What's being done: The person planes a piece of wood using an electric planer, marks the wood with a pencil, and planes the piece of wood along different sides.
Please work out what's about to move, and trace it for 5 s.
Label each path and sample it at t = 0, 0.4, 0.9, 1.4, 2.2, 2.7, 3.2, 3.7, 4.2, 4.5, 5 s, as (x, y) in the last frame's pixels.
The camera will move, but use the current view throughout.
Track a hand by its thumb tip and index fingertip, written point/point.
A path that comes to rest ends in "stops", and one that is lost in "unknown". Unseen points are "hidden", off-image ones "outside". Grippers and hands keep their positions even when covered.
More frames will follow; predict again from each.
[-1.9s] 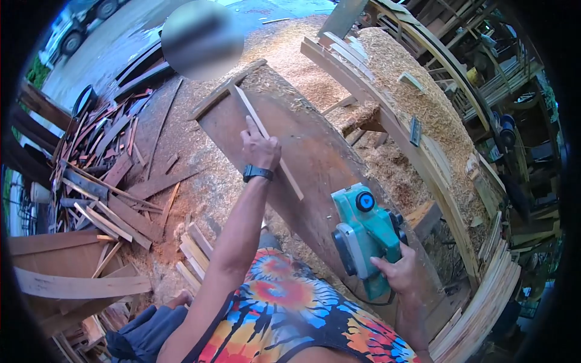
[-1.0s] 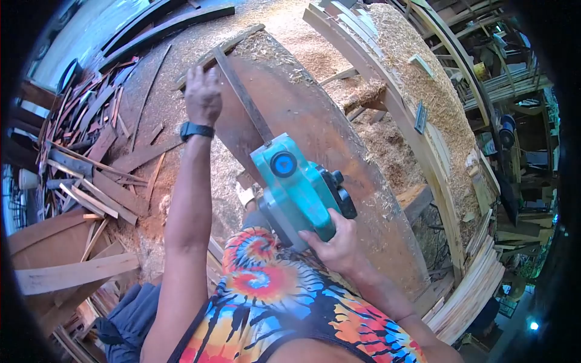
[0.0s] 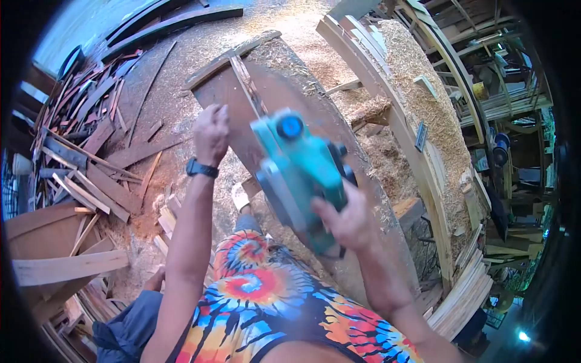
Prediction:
teal electric planer: (304, 180) (315, 213) (257, 110) (253, 105) (312, 199) (258, 110) (252, 94) (320, 220) (291, 165) (248, 93) (270, 92)
thin wooden slat: (255, 102) (268, 125) (279, 146) (295, 176) (267, 114) (236, 50) (236, 50) (267, 120) (256, 98) (256, 98) (259, 115)
left hand: (226, 108)/(220, 107) (260, 100)/(237, 91) (194, 109)/(191, 113) (199, 98)/(197, 104) (248, 85)/(225, 83) (186, 113)/(187, 114) (193, 113)/(193, 117) (258, 96)/(234, 88) (208, 100)/(201, 104) (189, 105)/(185, 109) (210, 103)/(206, 107)
right hand: (311, 204)/(316, 188) (320, 256)/(330, 242) (243, 110)/(259, 103) (249, 75)/(254, 92) (329, 241)/(341, 230) (254, 98)/(265, 109) (253, 65)/(259, 89) (342, 265)/(343, 254) (300, 186)/(312, 186) (241, 69)/(254, 90) (267, 86)/(274, 82)

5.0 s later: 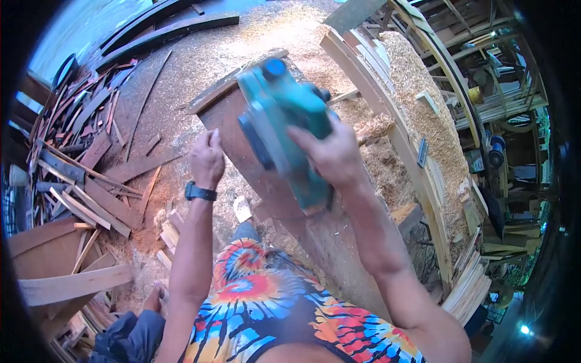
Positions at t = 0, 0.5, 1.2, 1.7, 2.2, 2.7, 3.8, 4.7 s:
teal electric planer: (289, 129) (378, 261) (346, 258) (318, 224) (288, 164) (248, 84) (359, 198) (359, 198)
thin wooden slat: (269, 142) (274, 160) (275, 148) (269, 136) (269, 136) (269, 136) (364, 203) (405, 313)
left hand: (219, 131)/(215, 133) (279, 153)/(239, 131) (277, 138)/(261, 131) (201, 114)/(203, 120) (185, 96)/(191, 104) (179, 95)/(187, 105) (342, 223)/(339, 202) (396, 289)/(396, 284)
right hand: (291, 130)/(294, 120) (392, 277)/(392, 271) (357, 295)/(360, 279) (330, 269)/(341, 255) (294, 191)/(309, 182) (232, 80)/(250, 76) (367, 280)/(402, 241) (401, 315)/(406, 319)

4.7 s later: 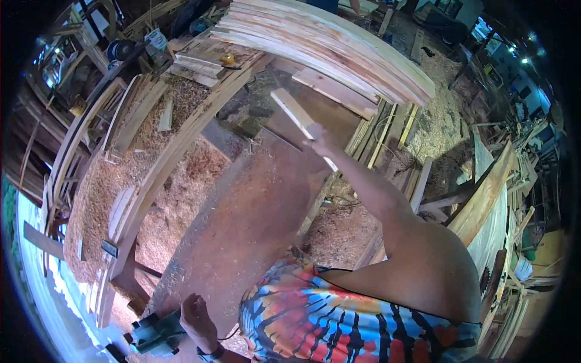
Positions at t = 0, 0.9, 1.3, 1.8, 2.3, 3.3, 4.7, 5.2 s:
thin wooden slat: (304, 127) (218, 223) (223, 220) (224, 219) (235, 215) (321, 99) stops
pencil: (282, 139) (281, 131) (234, 174) (238, 199) (262, 168) (300, 121) hidden hidden
thicker pale wooden board: (193, 74) (193, 74) (193, 74) (193, 74) (193, 74) (193, 74) (186, 75) (200, 94)
left hand: (199, 300)/(196, 297) (232, 240)/(228, 224) (239, 235)/(244, 231) (240, 235)/(243, 231) (255, 233)/(254, 227) (263, 240)/(261, 236) (248, 229)/(251, 233) (247, 229)/(251, 231)
right hand: (303, 142)/(311, 125) (288, 147)/(291, 141) (221, 193)/(221, 193) (225, 216)/(227, 214) (236, 227)/(237, 208) (311, 122)/(311, 115) (209, 85)/(216, 75) (212, 97)/(207, 104)

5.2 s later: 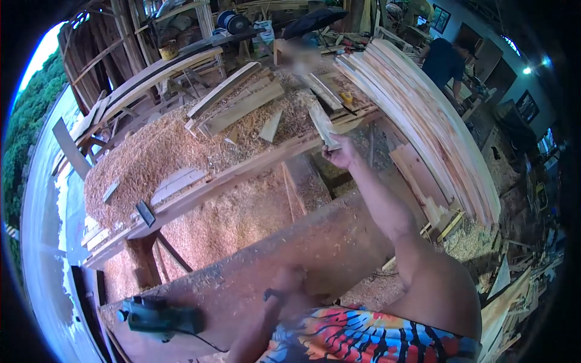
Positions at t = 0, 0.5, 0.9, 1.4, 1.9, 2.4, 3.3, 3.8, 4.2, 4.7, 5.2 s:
teal electric planer: (159, 319) (159, 319) (159, 319) (159, 319) (159, 319) (159, 319) (159, 319) (159, 319) (154, 320) (182, 354) (160, 354)
thicker pale wooden board: (322, 125) (247, 258) (181, 311) outside outside outside outside (141, 361) (145, 357) (148, 349) (135, 352)
left hand: (306, 271)/(307, 274) (256, 269)/(258, 262) (220, 314)/(212, 305) (163, 357)/(158, 348) outside/(128, 356) outside outside/(111, 361) (157, 347)/(156, 356) (159, 339)/(151, 348) (135, 348)/(128, 346) (127, 358)/(125, 358)
right hand: (331, 134)/(322, 137) (286, 288)/(265, 288) (249, 336)/(235, 329) outside/(161, 346) (144, 331)/(127, 315) (143, 332)/(127, 315) (143, 333)/(127, 315) (149, 334)/(142, 320) (145, 337)/(147, 330) outside/(175, 360) outside

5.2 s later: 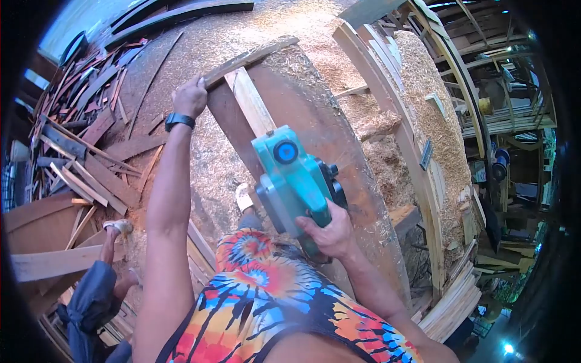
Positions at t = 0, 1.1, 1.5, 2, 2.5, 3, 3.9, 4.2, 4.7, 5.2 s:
teal electric planer: (298, 189) (297, 195) (256, 115) (316, 153) (347, 169) (350, 172) stops
thicker pale wooden board: (258, 120) (258, 120) (258, 120) (258, 120) (269, 143) (261, 155) (236, 108) (236, 107) (252, 91) (250, 116)
left hand: (203, 78)/(197, 71) (196, 79)/(198, 72) (193, 80)/(200, 76) (242, 144)/(234, 140) (302, 176)/(263, 159) (271, 176)/(274, 173) (232, 118)/(260, 107) (227, 117)/(259, 107) (223, 116)/(266, 101) (280, 139)/(278, 136)
right hand: (298, 218)/(307, 208) (309, 227)/(314, 224) (248, 101)/(261, 117) (327, 149)/(327, 143) (354, 168)/(354, 170) (357, 171)/(355, 163) (359, 174)/(354, 163) (359, 171)/(354, 167) (355, 169)/(356, 171) (360, 170)/(359, 173)

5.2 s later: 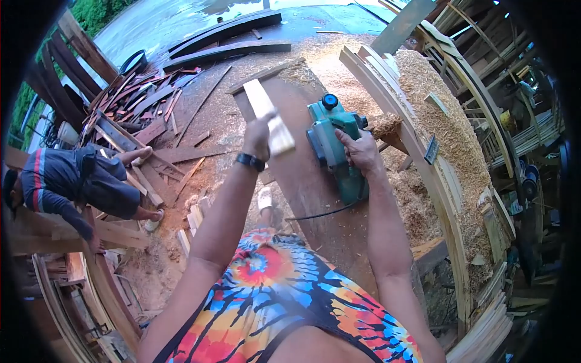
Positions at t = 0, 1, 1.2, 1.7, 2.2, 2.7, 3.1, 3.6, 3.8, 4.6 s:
teal electric planer: (338, 143) (320, 179) (303, 184) (280, 141) (253, 96) (294, 183) (277, 146) (253, 97) (279, 114) (336, 141)
thicker pale wooden board: (269, 116) (279, 132) (279, 132) (279, 132) (279, 132) (279, 132) (279, 132) (279, 132) (279, 132) (266, 129)
left hand: (275, 110)/(278, 114) (230, 154)/(220, 153) (248, 178)/(243, 180) (246, 177)/(246, 187) (238, 166)/(239, 179) (249, 185)/(249, 196) (249, 176)/(249, 190) (238, 168)/(241, 176) (248, 162)/(251, 165) (291, 159)/(259, 145)
right hand: (337, 131)/(342, 141) (324, 186)/(330, 182) (301, 202)/(311, 193) (276, 151)/(288, 146) (240, 86)/(249, 86) (289, 203)/(302, 197) (269, 155)/(282, 152) (240, 87)/(249, 84) (271, 99)/(278, 96) (332, 133)/(336, 135)

